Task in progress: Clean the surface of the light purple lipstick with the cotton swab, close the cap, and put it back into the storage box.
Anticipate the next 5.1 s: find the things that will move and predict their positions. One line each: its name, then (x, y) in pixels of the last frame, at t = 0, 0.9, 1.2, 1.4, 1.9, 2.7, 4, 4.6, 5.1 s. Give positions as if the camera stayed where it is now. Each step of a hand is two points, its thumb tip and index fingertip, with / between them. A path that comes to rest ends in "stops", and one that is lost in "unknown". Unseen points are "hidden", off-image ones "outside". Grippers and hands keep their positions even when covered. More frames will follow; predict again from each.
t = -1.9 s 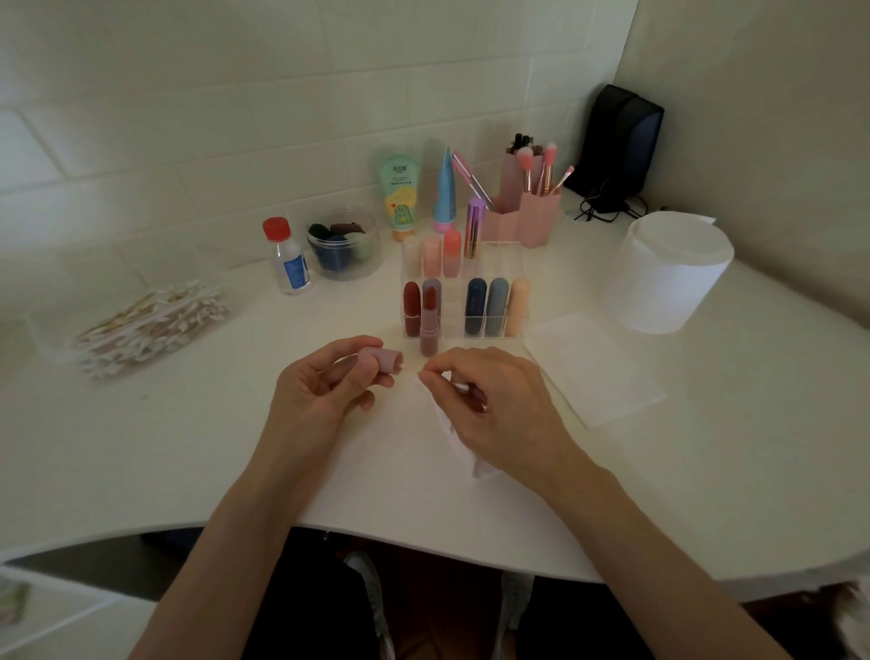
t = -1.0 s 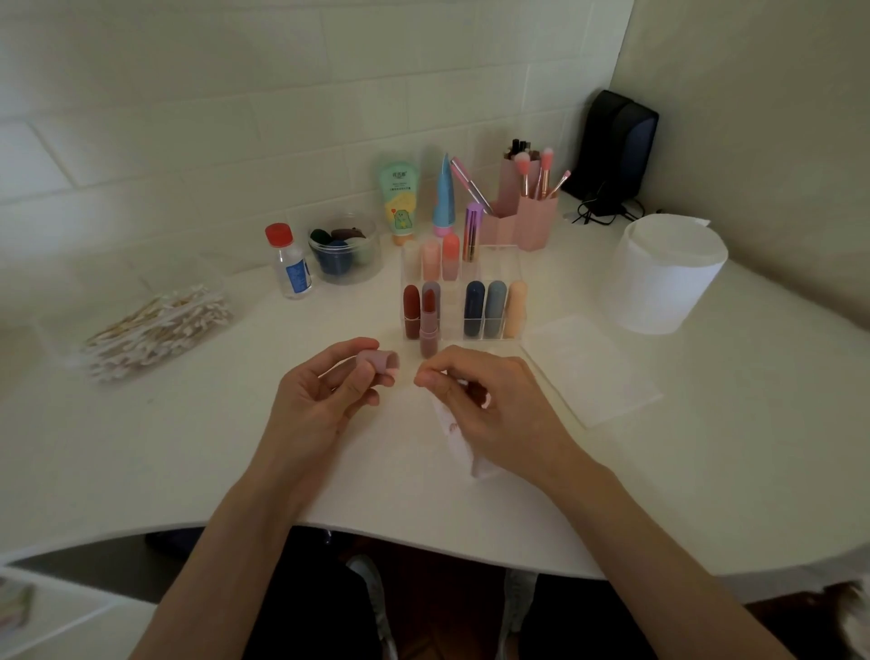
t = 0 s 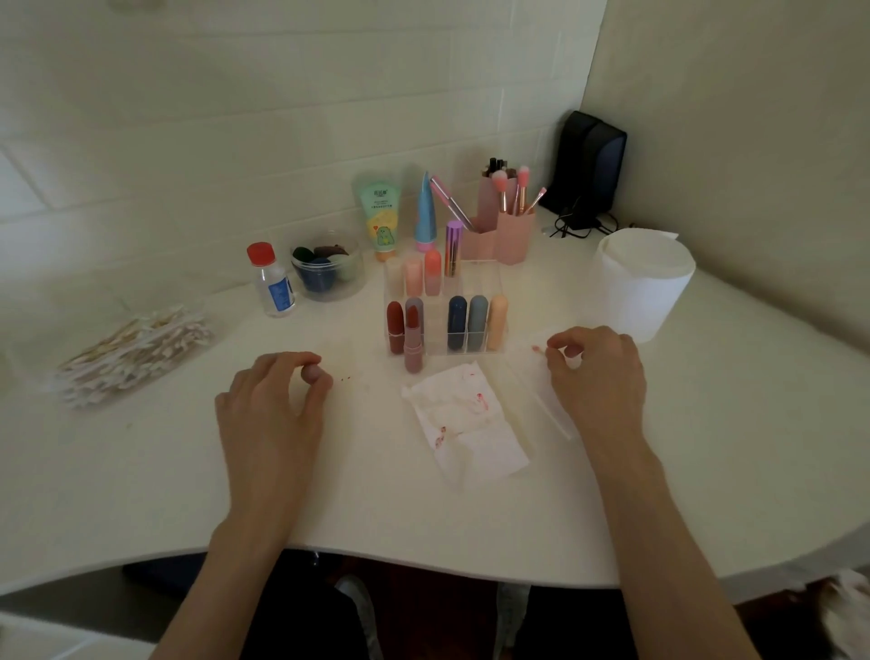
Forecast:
mauve pink lipstick tube: (413, 351) (415, 343) (440, 343) (438, 343) (427, 351) (429, 354) (451, 345) (431, 367) (434, 371)
mauve pink lipstick cap: (311, 373) (318, 378) (318, 378) (318, 378) hidden hidden (324, 380) (382, 357) (394, 365)
left hand: (322, 377)/(320, 367) (433, 336)/(409, 339) (437, 339)/(442, 339) (427, 334)/(437, 333) (405, 335)/(410, 328) (402, 335)/(406, 335) (332, 366)/(326, 371) (365, 348)/(372, 347) (390, 361)/(390, 352)
right hand: (560, 346)/(557, 340) (523, 336)/(522, 329) (437, 364)/(449, 341) (439, 361)/(448, 336) (431, 372)/(434, 358) (427, 368)/(434, 348) (452, 360)/(452, 335) (431, 381)/(434, 356) (428, 382)/(431, 355)

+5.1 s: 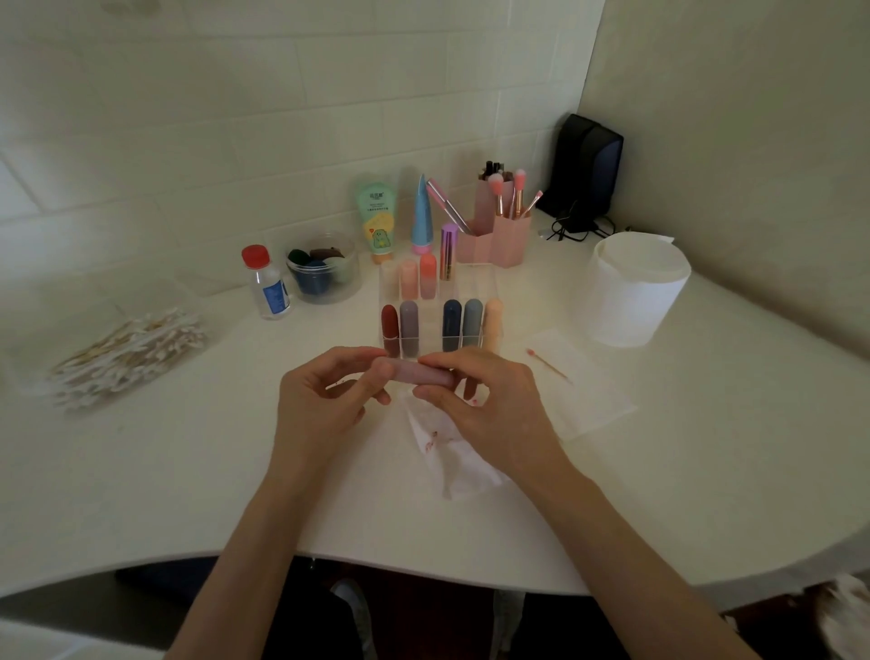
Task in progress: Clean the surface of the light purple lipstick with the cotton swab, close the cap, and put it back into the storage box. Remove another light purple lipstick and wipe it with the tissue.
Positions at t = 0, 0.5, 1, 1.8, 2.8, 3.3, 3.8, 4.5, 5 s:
mauve pink lipstick tube: (428, 376) (436, 348) (426, 315) (429, 342) (431, 335) stops
mauve pink lipstick cap: (387, 369) (398, 334) (421, 289) (433, 311) stops
light purple lipstick tube: (411, 340) (411, 340) (411, 340) hidden (459, 346) (439, 357) (433, 356) (445, 339) (444, 341)
light purple lipstick cap: (409, 313) (409, 313) (409, 313) (409, 313) (425, 326) (399, 338) (374, 336) (330, 358) (319, 367)
left hand: (383, 365)/(384, 356) (402, 345)/(394, 315) (418, 304)/(419, 263) (431, 321)/(425, 292) (434, 334)/(426, 309) (404, 343)/(390, 329) (376, 333)/(363, 328) (336, 353)/(332, 331) (328, 363)/(323, 341)
right hand: (422, 386)/(424, 359) (422, 373)/(435, 331) (466, 347)/(470, 337) (467, 349)/(468, 336) (440, 356)/(452, 331) (428, 361)/(439, 345) (428, 372)/(449, 347) (446, 352)/(462, 339) (445, 352)/(459, 339)

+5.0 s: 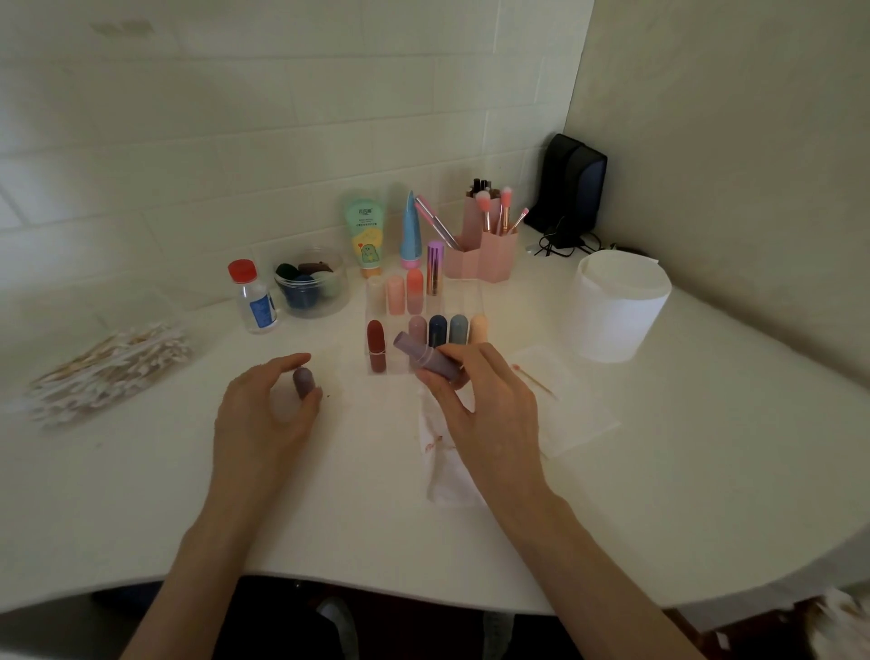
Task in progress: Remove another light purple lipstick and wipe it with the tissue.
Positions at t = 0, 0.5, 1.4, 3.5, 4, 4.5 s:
light purple lipstick tube: (428, 357) (415, 370) (385, 376) (375, 355) (375, 355) (366, 349)
lipstick-stained white tissue: (446, 455) (446, 455) (446, 455) (475, 384) (472, 384) (432, 433)
left hand: (312, 378)/(308, 356) (390, 361)/(387, 341) (353, 363)/(363, 346) (384, 377)/(397, 369) (382, 378)/(398, 370) (371, 366)/(384, 356)
right hand: (429, 368)/(443, 355) (407, 383)/(423, 362) (407, 386)/(399, 390) (479, 377)/(460, 370) (461, 363)/(450, 354) (425, 453)/(413, 412)

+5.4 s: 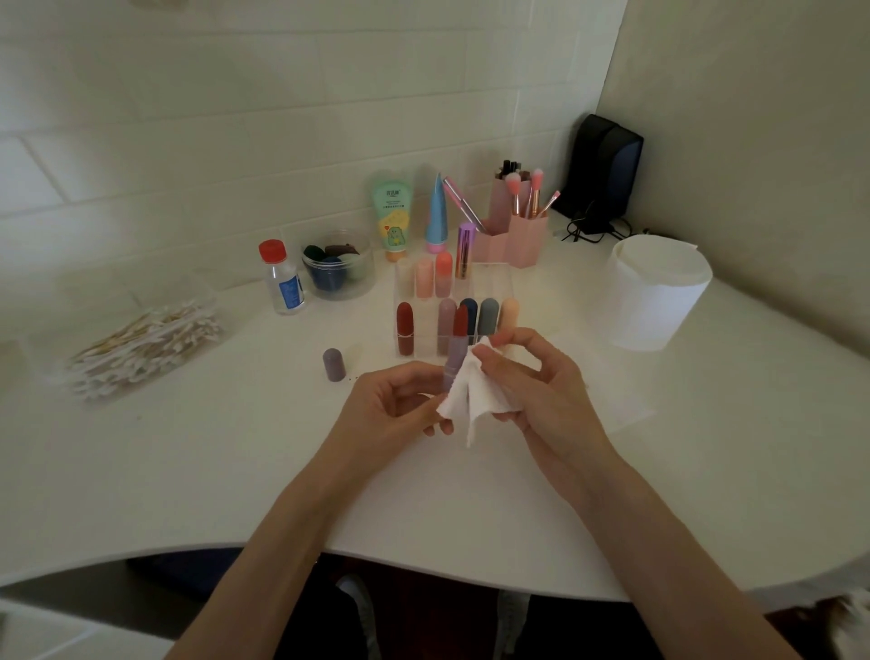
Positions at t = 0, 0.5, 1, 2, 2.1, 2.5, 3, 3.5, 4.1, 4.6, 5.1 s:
light purple lipstick tube: (454, 359) (448, 361) (456, 373) (448, 374) (449, 372) (448, 374) (446, 376) (449, 369) (445, 374) (451, 367) (458, 360)
lipstick-stained white tissue: (476, 389) (469, 368) (471, 401) (465, 396) (467, 396) (462, 398) (455, 399) (461, 392) (455, 393) (462, 391) (467, 383)
left hand: (442, 397)/(459, 381) (435, 380)/(459, 377) (442, 391)/(457, 423) (453, 399)/(441, 393) (456, 399)/(444, 391) (440, 390)/(451, 406) (449, 411)/(442, 407) (444, 401)/(444, 395) (450, 412)/(441, 401) (444, 394)/(446, 389) (439, 394)/(458, 390)
right hand: (482, 346)/(483, 342) (463, 346)/(439, 366) (469, 370)/(447, 371) (449, 370)/(439, 388) (449, 376)/(439, 385) (458, 377)/(439, 379) (449, 377)/(432, 384) (458, 366)/(436, 369) (449, 371)/(433, 376) (455, 366)/(439, 368) (461, 359)/(444, 365)

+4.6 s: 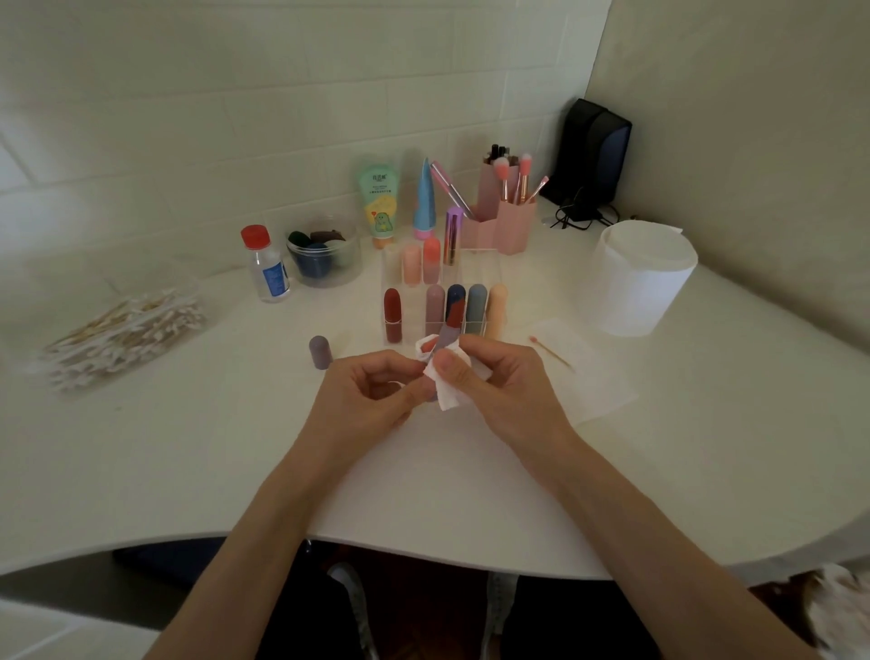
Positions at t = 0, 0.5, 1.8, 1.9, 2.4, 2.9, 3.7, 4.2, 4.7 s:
light purple lipstick tube: (439, 352) (447, 346) (434, 347) (437, 344) (433, 353) (439, 348) (438, 352) (425, 363) (417, 345)
lipstick-stained white tissue: (450, 376) (452, 367) (440, 365) (446, 365) (441, 367) (444, 369) (444, 375) (443, 378) (487, 352)
left hand: (432, 380)/(434, 375) (427, 380)/(447, 376) (428, 383)/(424, 367) (426, 375)/(439, 375) (435, 383)/(435, 372) (434, 385)/(436, 366) (430, 383)/(439, 368) (434, 380)/(425, 365) (430, 357)/(421, 342)
right hand: (443, 352)/(427, 354) (449, 344)/(432, 351) (436, 346)/(420, 348) (440, 344)/(424, 347) (431, 352)/(416, 354) (438, 349)/(424, 352) (437, 355)/(423, 361) (429, 368)/(434, 354) (480, 335)/(483, 328)

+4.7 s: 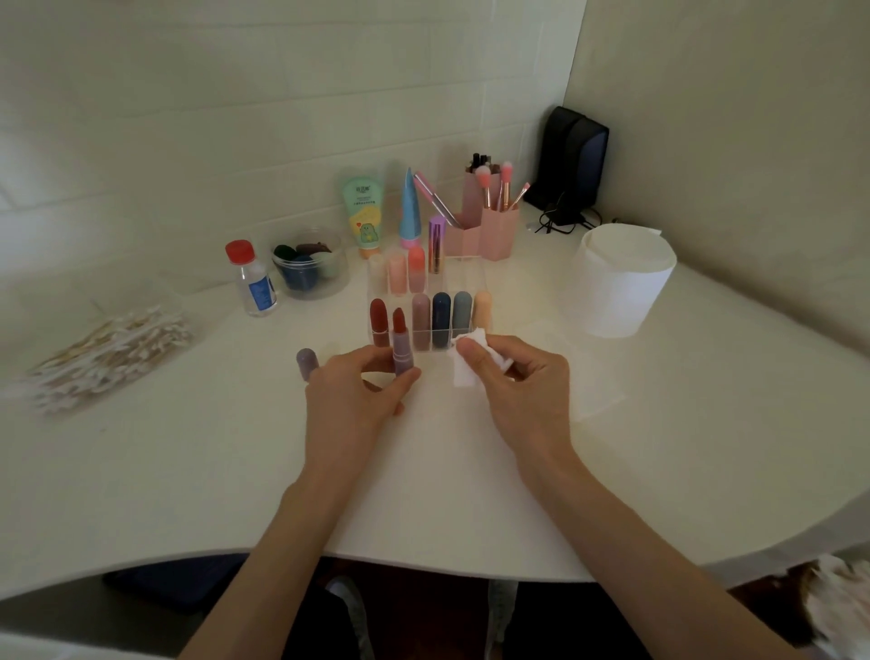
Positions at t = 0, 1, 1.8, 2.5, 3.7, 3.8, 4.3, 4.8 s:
light purple lipstick cap: (307, 363) (307, 363) (307, 363) (345, 366) (366, 388) (367, 390) (373, 390) (376, 392)
lipstick-stained white tissue: (473, 358) (465, 360) (430, 386) (416, 410) (404, 400) (405, 405) (410, 421) (411, 427)
left hand: (417, 365)/(408, 351) (418, 359)/(405, 377) (316, 349)/(308, 329) (318, 359)/(348, 372) (352, 379)/(371, 387) (354, 384)/(371, 389) (376, 402)/(376, 371) (375, 396)/(378, 374)
right hand: (465, 342)/(469, 335) (460, 342)/(459, 349) (422, 367)/(409, 371) (415, 396)/(405, 363) (391, 403)/(389, 378) (396, 399)/(392, 379) (396, 398)/(391, 385) (399, 402)/(395, 386)

